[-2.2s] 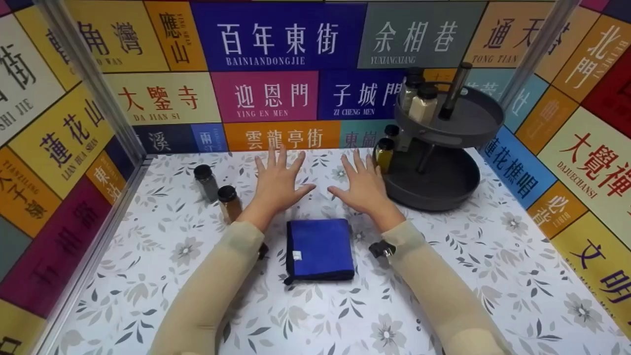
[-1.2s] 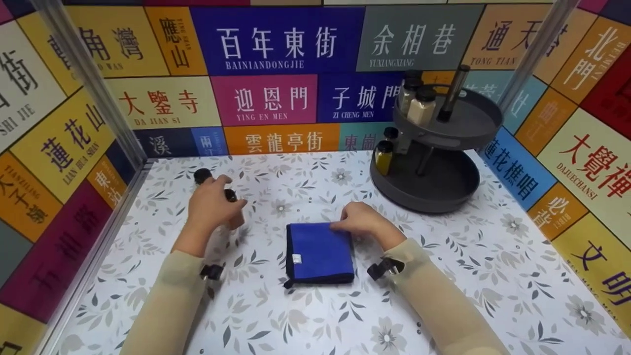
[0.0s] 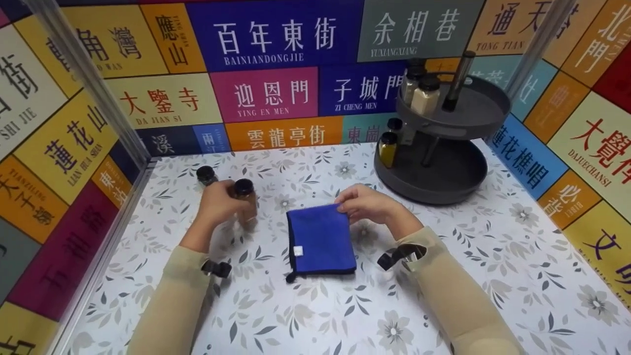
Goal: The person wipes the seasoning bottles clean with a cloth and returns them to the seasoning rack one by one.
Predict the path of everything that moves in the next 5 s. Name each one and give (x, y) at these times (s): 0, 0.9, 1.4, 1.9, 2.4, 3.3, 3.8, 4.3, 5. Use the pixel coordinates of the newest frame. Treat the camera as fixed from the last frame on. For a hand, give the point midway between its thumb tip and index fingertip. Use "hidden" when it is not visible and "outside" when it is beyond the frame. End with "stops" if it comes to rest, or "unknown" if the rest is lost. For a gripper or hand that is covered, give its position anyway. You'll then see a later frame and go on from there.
orange seasoning bottle with black cap: (246, 200) (301, 199) (309, 202) (303, 199) (308, 204) (308, 200) (304, 196) (314, 204) (306, 201)
blue cloth: (321, 240) (337, 188) (327, 191) (318, 193) (328, 200) (328, 203) (325, 205) (335, 208) (330, 209)
left hand: (252, 196) (305, 196) (320, 202) (314, 200) (319, 206) (322, 201) (314, 199) stops
right hand: (343, 205) (356, 169) (335, 186) (331, 192) (333, 189) (335, 189) (331, 195) (336, 187) (331, 193)

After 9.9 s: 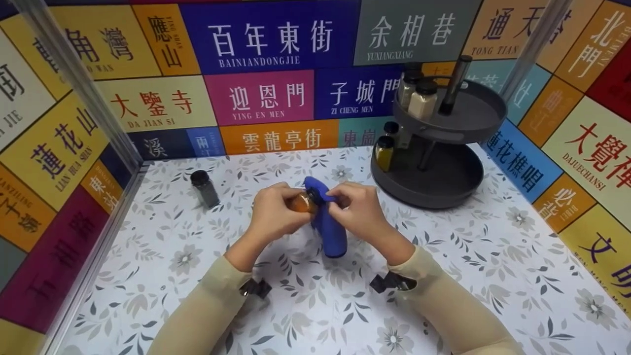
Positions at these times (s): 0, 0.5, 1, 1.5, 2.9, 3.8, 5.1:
blue cloth: (328, 219) (334, 223) (326, 214) (327, 215) (316, 226) (329, 220) (318, 230)
left hand: (317, 201) (319, 211) (323, 200) (321, 199) (312, 185) (322, 198) (311, 188)
right hand: (335, 194) (332, 199) (337, 183) (332, 189) (325, 203) (334, 193) (326, 203)

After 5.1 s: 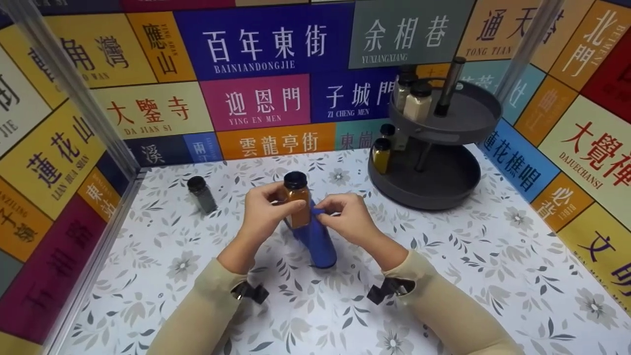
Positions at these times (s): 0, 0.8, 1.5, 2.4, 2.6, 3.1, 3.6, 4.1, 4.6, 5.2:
orange seasoning bottle with black cap: (298, 200) (309, 210) (302, 201) (305, 204) (299, 199) (309, 208) (311, 211) (302, 201) (299, 199) (315, 213)
blue cloth: (315, 234) (326, 225) (319, 236) (320, 237) (314, 236) (329, 219) (329, 220) (319, 233) (320, 230) (332, 215)
left hand: (308, 192) (318, 205) (311, 195) (315, 197) (309, 193) (318, 203) (321, 207) (312, 193) (310, 191) (322, 209)
right hand: (323, 207) (329, 195) (327, 204) (327, 204) (326, 207) (333, 194) (331, 192) (325, 204) (326, 201) (333, 191)

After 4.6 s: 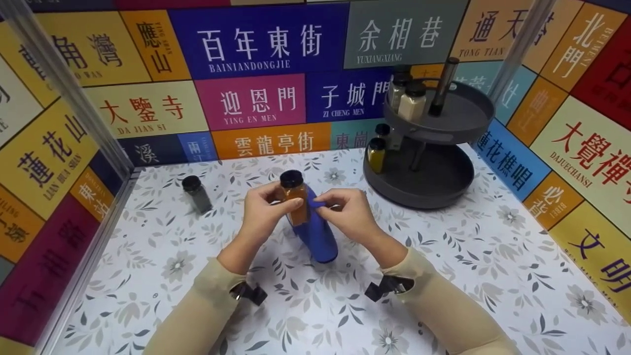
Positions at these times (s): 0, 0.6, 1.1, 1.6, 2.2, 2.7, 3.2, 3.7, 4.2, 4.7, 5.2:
orange seasoning bottle with black cap: (295, 198) (311, 212) (303, 206) (306, 209) (290, 193) (304, 204) (303, 204) (288, 194) (302, 204) (310, 214) (295, 198)
blue cloth: (315, 229) (327, 214) (323, 208) (323, 214) (308, 228) (325, 218) (322, 206) (310, 229) (324, 221) (329, 216) (318, 212)
left hand: (306, 190) (317, 208) (313, 202) (316, 203) (300, 184) (314, 198) (314, 196) (299, 185) (312, 198) (320, 205) (304, 193)

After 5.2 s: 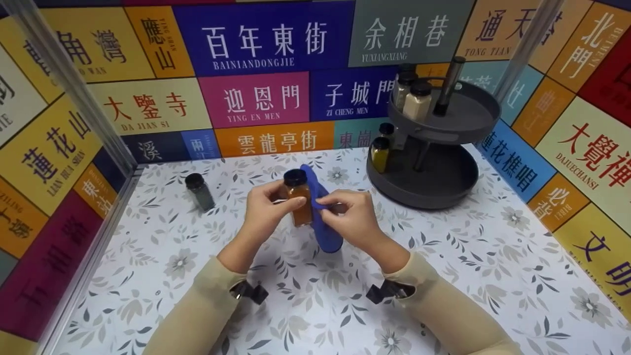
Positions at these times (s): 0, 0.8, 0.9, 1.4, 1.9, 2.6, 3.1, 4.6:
orange seasoning bottle with black cap: (299, 197) (305, 205) (307, 207) (306, 205) (303, 199) (303, 200) (314, 206) (292, 212)
blue cloth: (321, 211) (325, 223) (328, 219) (325, 210) (322, 211) (324, 226) (333, 212) (348, 186)
left hand: (308, 192) (315, 195) (318, 199) (314, 202) (312, 192) (313, 191) (323, 202) (300, 203)
right hand: (326, 201) (329, 195) (331, 192) (329, 195) (328, 198) (329, 198) (335, 191) (370, 160)

